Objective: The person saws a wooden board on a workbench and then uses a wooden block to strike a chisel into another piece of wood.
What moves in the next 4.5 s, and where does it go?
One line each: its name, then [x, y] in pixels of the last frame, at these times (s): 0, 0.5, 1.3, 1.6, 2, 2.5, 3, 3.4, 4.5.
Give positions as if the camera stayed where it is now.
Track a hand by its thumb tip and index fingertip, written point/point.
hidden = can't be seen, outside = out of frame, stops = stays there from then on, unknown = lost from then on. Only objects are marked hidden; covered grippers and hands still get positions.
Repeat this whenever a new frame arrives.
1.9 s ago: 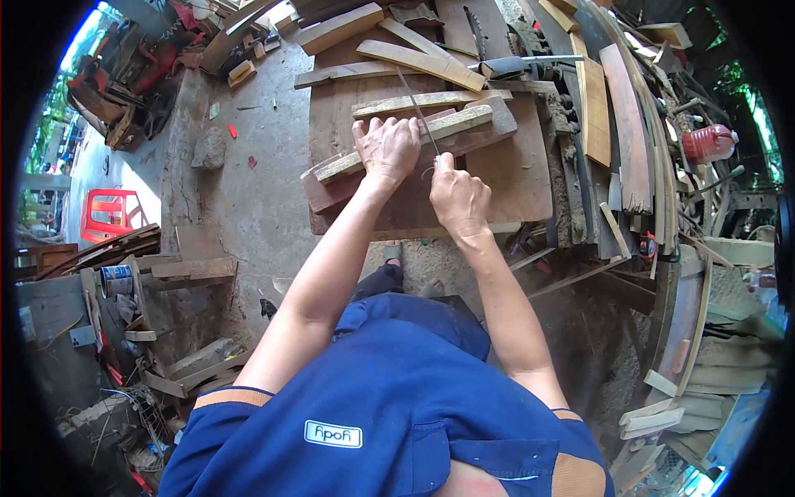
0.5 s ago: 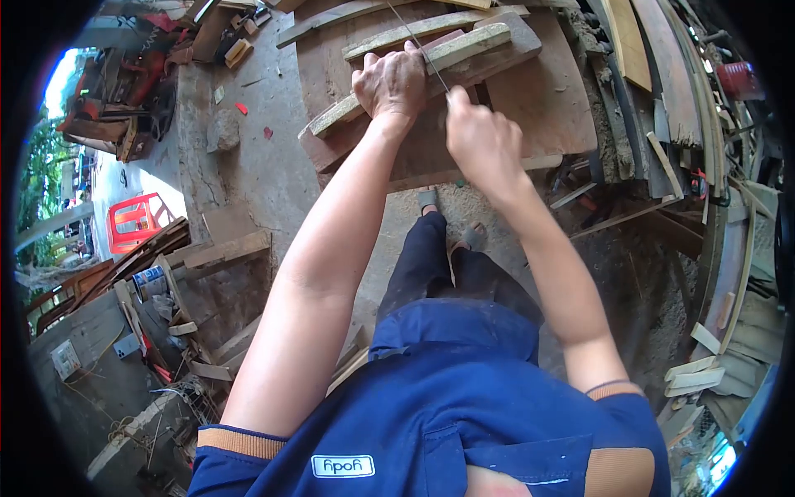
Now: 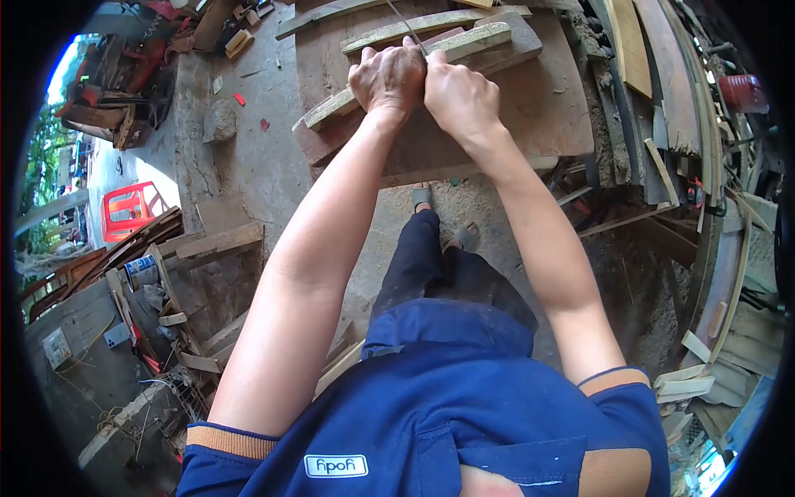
narrow-bladed hand saw: [414, 35] [438, 68] [422, 50] [434, 66] [429, 58] [409, 29] [433, 62] [435, 65] [436, 68]
right hand: [445, 75]/[444, 74] [458, 105]/[463, 106] [452, 95]/[456, 96] [458, 109]/[463, 110] [454, 101]/[459, 101] [439, 75]/[445, 77] [459, 108]/[461, 106] stops

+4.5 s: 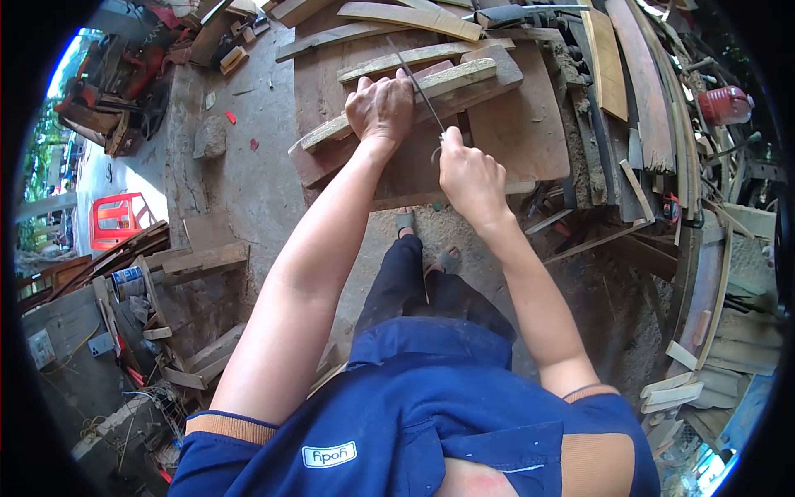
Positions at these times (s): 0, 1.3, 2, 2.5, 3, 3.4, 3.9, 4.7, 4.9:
narrow-bladed hand saw: [426, 101] [405, 66] [412, 75] [413, 77] [428, 103] [423, 96] [406, 64] [404, 64] [422, 97]
right hand: [446, 141]/[449, 140] [432, 110]/[436, 112] [437, 123]/[441, 122] [442, 127]/[443, 126] [447, 138]/[449, 135] [441, 133]/[445, 130] [430, 108]/[433, 105] [430, 109]/[434, 107] [443, 136]/[448, 134]

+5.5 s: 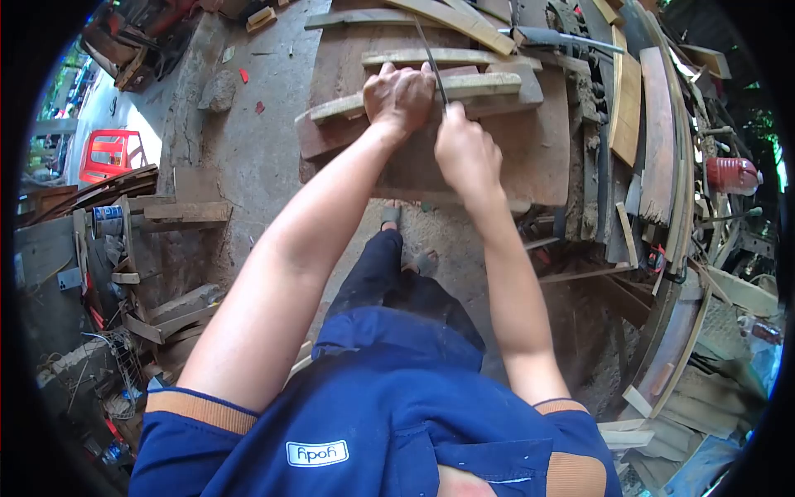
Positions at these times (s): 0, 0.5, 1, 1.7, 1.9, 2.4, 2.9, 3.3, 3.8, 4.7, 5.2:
narrow-bladed hand saw: [439, 80] [445, 103] [434, 65] [438, 78] [442, 89] [440, 87] [433, 61] [434, 68] [445, 100] [433, 63] [433, 61]
right hand: [451, 127]/[456, 127] [453, 140]/[458, 137] [449, 116]/[452, 114] [451, 130]/[455, 129] [452, 131]/[456, 131] [452, 131]/[456, 131] [448, 108]/[451, 108] [450, 118]/[454, 118] [452, 140]/[457, 141] [448, 108]/[451, 107] [446, 105]/[452, 108]

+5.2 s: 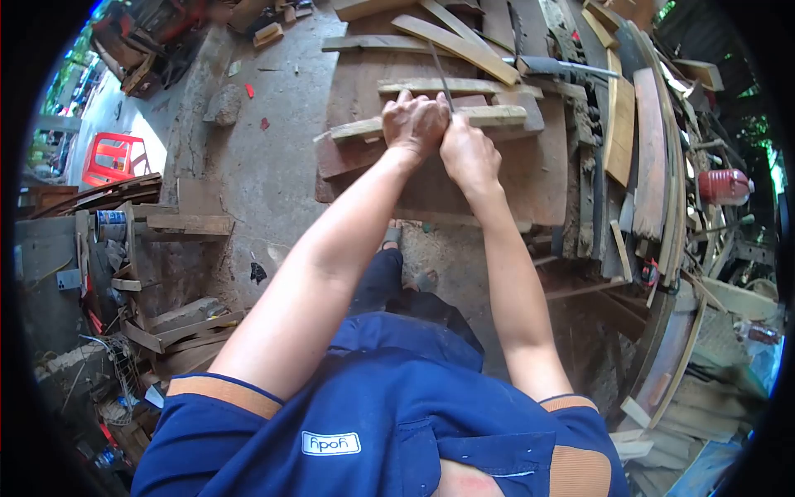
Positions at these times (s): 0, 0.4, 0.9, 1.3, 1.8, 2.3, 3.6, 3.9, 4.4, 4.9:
narrow-bladed hand saw: [446, 91] [449, 104] [459, 139] [459, 141] [449, 105] [450, 107] [452, 114] [458, 137] [449, 101] [453, 111]
right hand: [458, 133]/[462, 135] [460, 148]/[464, 151] [464, 173]/[469, 175] [462, 170]/[468, 172] [461, 150]/[465, 150] [462, 151]/[466, 152] [460, 157]/[466, 160] [465, 175]/[469, 178] [462, 148]/[466, 149] [463, 155]/[468, 157]

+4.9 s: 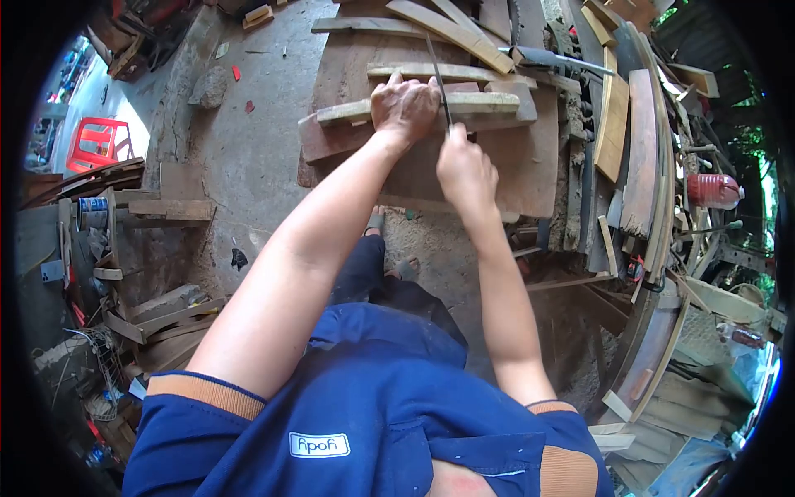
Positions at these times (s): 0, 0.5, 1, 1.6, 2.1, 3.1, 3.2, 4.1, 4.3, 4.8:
narrow-bladed hand saw: [443, 97] [447, 116] [437, 79] [505, 122] [472, 127] [416, 107] [416, 106] [414, 107] [414, 105] [408, 94]
pale curved wooden board: [419, 103] [418, 102] [418, 100] [417, 101] [444, 95] stops
left hand: [434, 82]/[419, 102] [435, 80]/[419, 100] [437, 82]/[419, 100] [427, 72]/[418, 74] [435, 110]/[430, 89] [391, 95]/[389, 94] [399, 93]/[395, 94] stops
right hand: [452, 142]/[457, 144] [452, 156]/[457, 157] [451, 113]/[455, 118] [498, 167]/[499, 171] [468, 175]/[472, 179] [427, 151]/[435, 159] [427, 152]/[435, 159] [426, 152]/[433, 158] [426, 146]/[434, 152] [421, 138]/[426, 143]

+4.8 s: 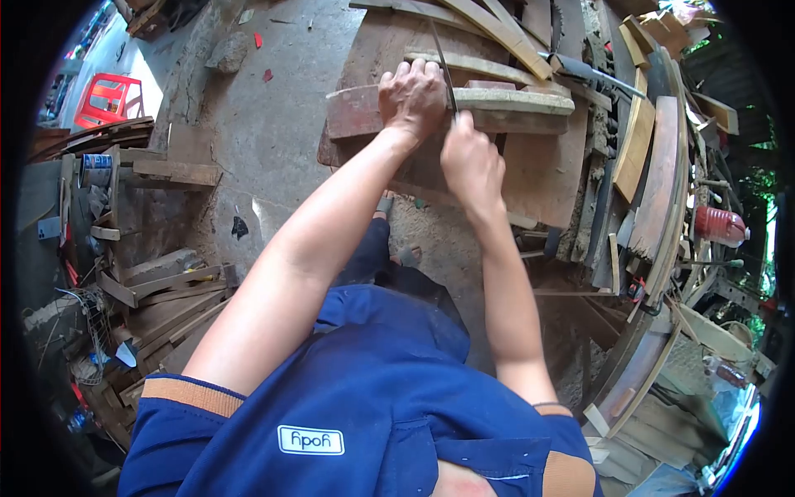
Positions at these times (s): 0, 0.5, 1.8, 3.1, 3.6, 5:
narrow-bladed hand saw: [448, 84] [448, 77] [453, 110] [449, 84] [455, 112] [452, 83]
right hand: [457, 131]/[459, 137] [456, 122]/[458, 124] [460, 148]/[463, 150] [458, 135]/[461, 133] [460, 156]/[463, 153] [459, 136]/[461, 137]

